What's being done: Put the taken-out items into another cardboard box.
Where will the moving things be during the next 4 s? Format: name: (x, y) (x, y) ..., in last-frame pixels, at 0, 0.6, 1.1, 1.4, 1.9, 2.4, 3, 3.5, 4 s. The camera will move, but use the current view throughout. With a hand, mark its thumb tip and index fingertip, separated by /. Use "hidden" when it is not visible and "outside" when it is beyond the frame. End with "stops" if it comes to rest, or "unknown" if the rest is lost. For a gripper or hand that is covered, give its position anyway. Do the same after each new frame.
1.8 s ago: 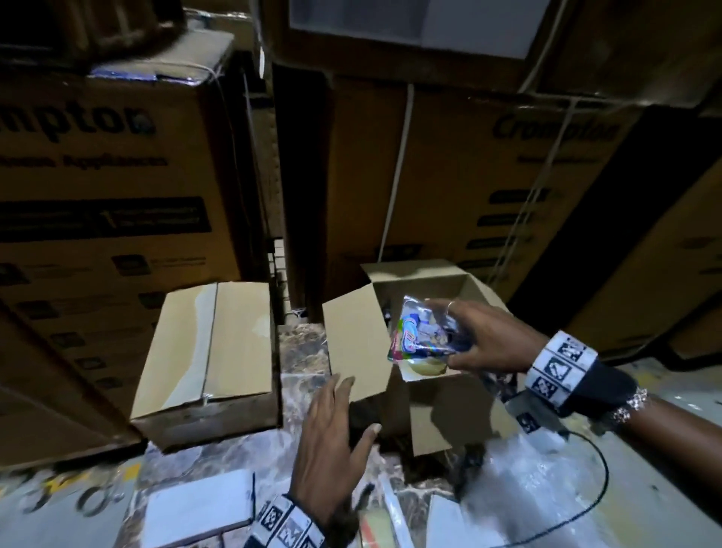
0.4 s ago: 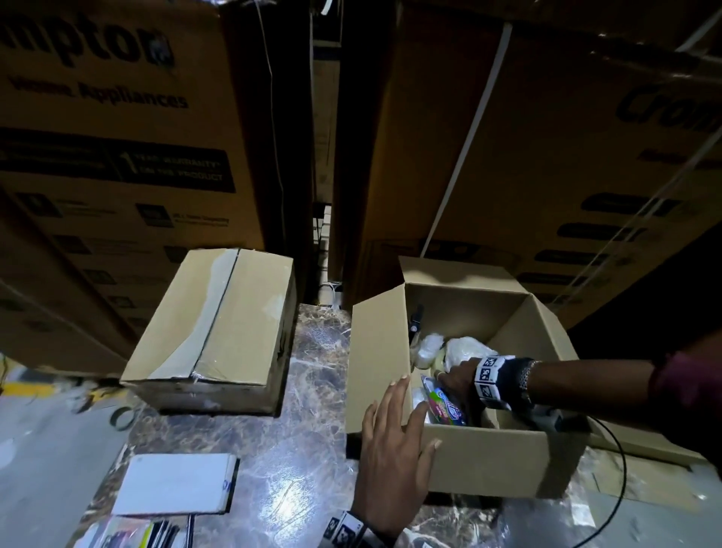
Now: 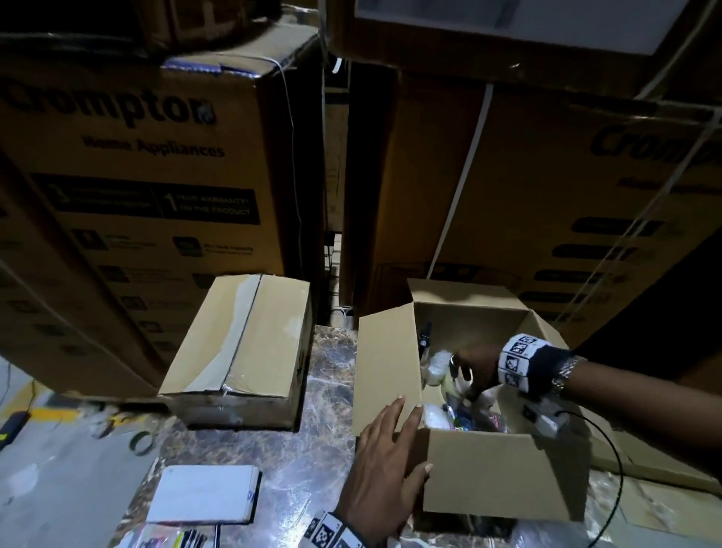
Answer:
flat white box: (204, 494) (204, 494) (204, 494) (192, 493) (225, 479) (374, 448) (485, 356) (468, 409) hidden
left hand: (430, 460)/(422, 402) (261, 510)/(248, 455) outside/(146, 505) outside/(136, 518) (187, 545)/(177, 490) (307, 508)/(304, 431) (472, 456)/(452, 395) (455, 438)/(447, 402) (454, 439)/(448, 402)
right hand: (471, 402)/(458, 374) (294, 527)/(297, 471) (209, 523)/(210, 481) (209, 528)/(199, 457) (228, 517)/(234, 442) (384, 518)/(385, 403) (524, 392)/(502, 334) (505, 433)/(474, 378) unknown

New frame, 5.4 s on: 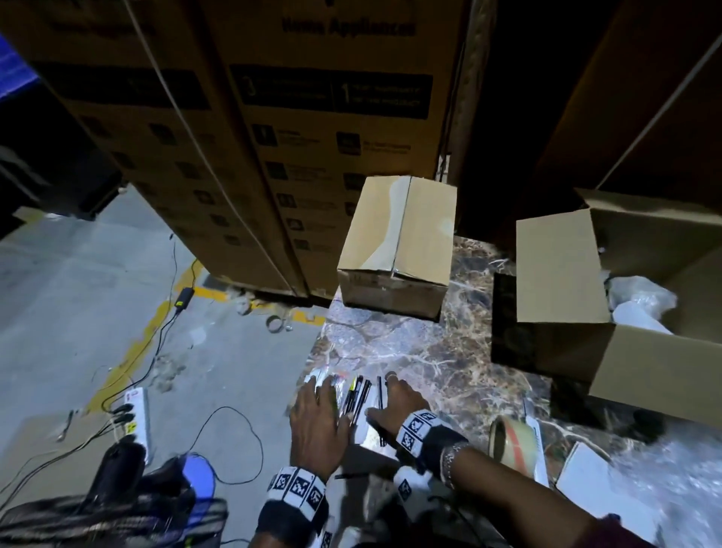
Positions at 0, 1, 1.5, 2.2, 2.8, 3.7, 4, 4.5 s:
bunch of black pens: (363, 400) (367, 386) (382, 373) (695, 243) (680, 234) hidden hidden (645, 313)
left hand: (348, 423)/(331, 384) (336, 432)/(321, 392) (366, 413)/(352, 367) (578, 377)/(563, 306) (657, 342)/(631, 281) unknown
right hand: (367, 407)/(389, 373) (363, 406)/(387, 374) (392, 387)/(403, 371) (678, 255)/(681, 268) (692, 239)/(714, 247) unknown

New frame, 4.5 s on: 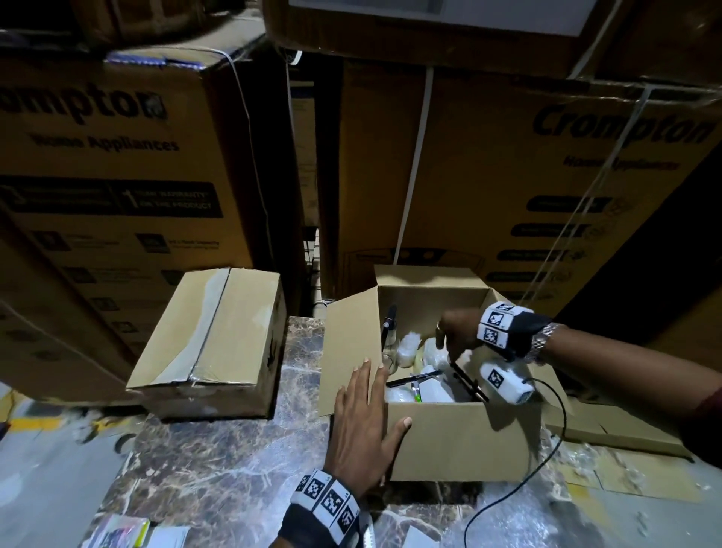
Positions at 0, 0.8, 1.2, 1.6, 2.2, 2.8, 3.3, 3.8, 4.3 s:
clear pack of colored pens: (120, 532) (120, 532) (120, 532) outside outside (130, 540) (262, 459) (431, 327) (424, 326)
left hand: (408, 415)/(385, 363) outside/(140, 494) outside outside outside outside (216, 496)/(183, 439) (390, 434)/(364, 360) (408, 415)/(385, 362)
right hand: (453, 363)/(445, 350) (168, 544)/(178, 520) outside outside outside outside/(143, 521) (253, 490)/(261, 444) (441, 355)/(447, 330) (445, 329)/(441, 318)

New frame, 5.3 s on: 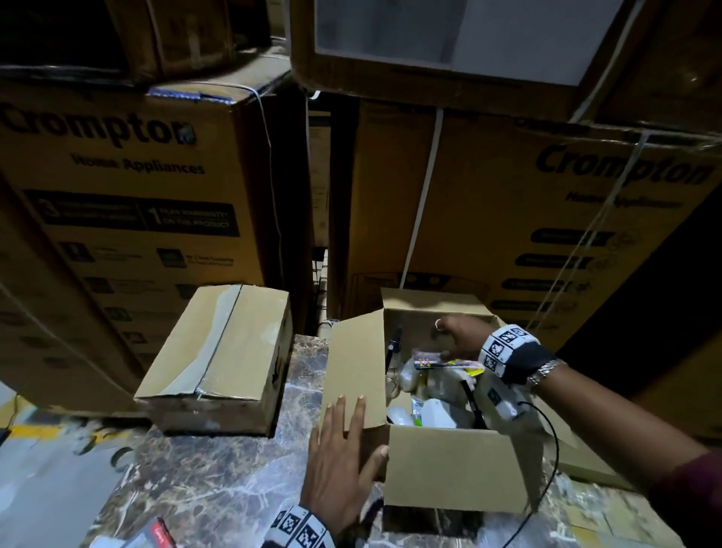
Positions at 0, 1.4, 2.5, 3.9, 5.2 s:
gray and red small box: (150, 536) outside (305, 456) (438, 360) (443, 364)
left hand: (388, 447)/(364, 395) outside (223, 529)/(219, 444) (427, 431)/(414, 395) outside/(148, 517)
right hand: (443, 358)/(438, 337) outside (290, 508)/(302, 439) (456, 361)/(453, 353) (196, 530)/(207, 479)

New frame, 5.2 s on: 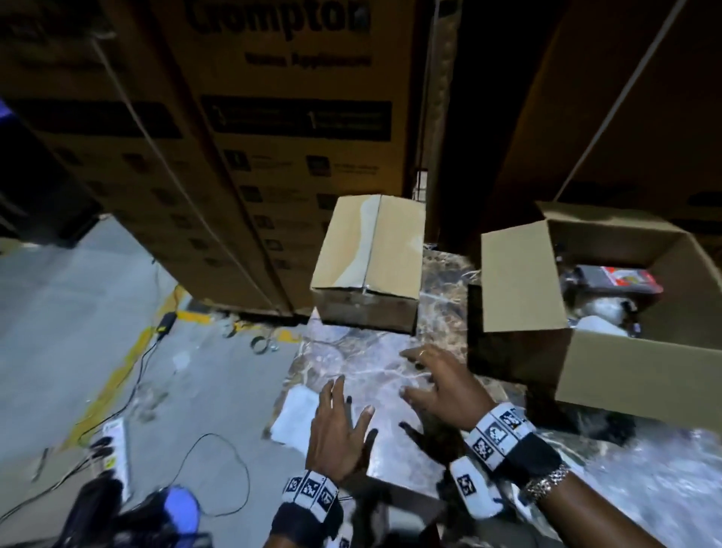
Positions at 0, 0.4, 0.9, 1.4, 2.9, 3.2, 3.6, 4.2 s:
stack of white paper slips: (297, 418) (297, 418) (295, 425) (309, 430) (668, 312) (721, 253) (656, 272) (624, 319)
left hand: (373, 404)/(345, 375) (319, 436)/(285, 418) (320, 441)/(274, 415) (312, 433)/(289, 438) (606, 316)/(587, 303) (644, 344)/(606, 285) (631, 333)/(580, 282) (640, 332)/(574, 282)
right hand: (403, 387)/(402, 352) (343, 429)/(341, 395) (344, 433)/(331, 394) (340, 426)/(341, 396) (672, 325)/(681, 299) outside (669, 263)/(682, 249) (642, 301)/(627, 290)

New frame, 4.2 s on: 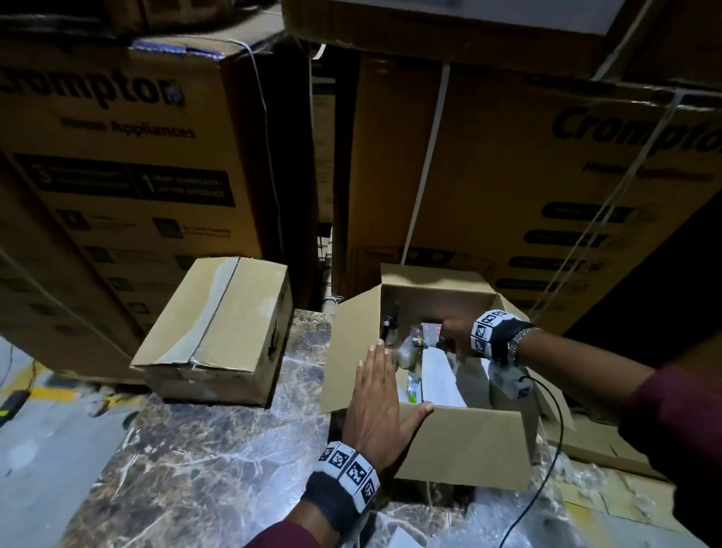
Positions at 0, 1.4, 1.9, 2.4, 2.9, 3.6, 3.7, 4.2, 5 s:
open cardboard box: (442, 379) (442, 379) (442, 379) (445, 380) (450, 388) (460, 399) stops
bubble wrap sheet: (496, 520) (496, 520) (496, 520) (496, 520) (496, 520) outside outside outside (527, 330)
left hand: (430, 402)/(387, 350) (295, 524)/(295, 465) (352, 498)/(349, 439) (425, 463)/(387, 403) (410, 453)/(372, 399) outside/(488, 503) outside/(500, 509) outside/(621, 471) (500, 197)/(495, 181)
right hand: (465, 362)/(455, 350) outside outside (499, 474)/(544, 430) (514, 494)/(541, 447) outside/(550, 544) outside outside outside

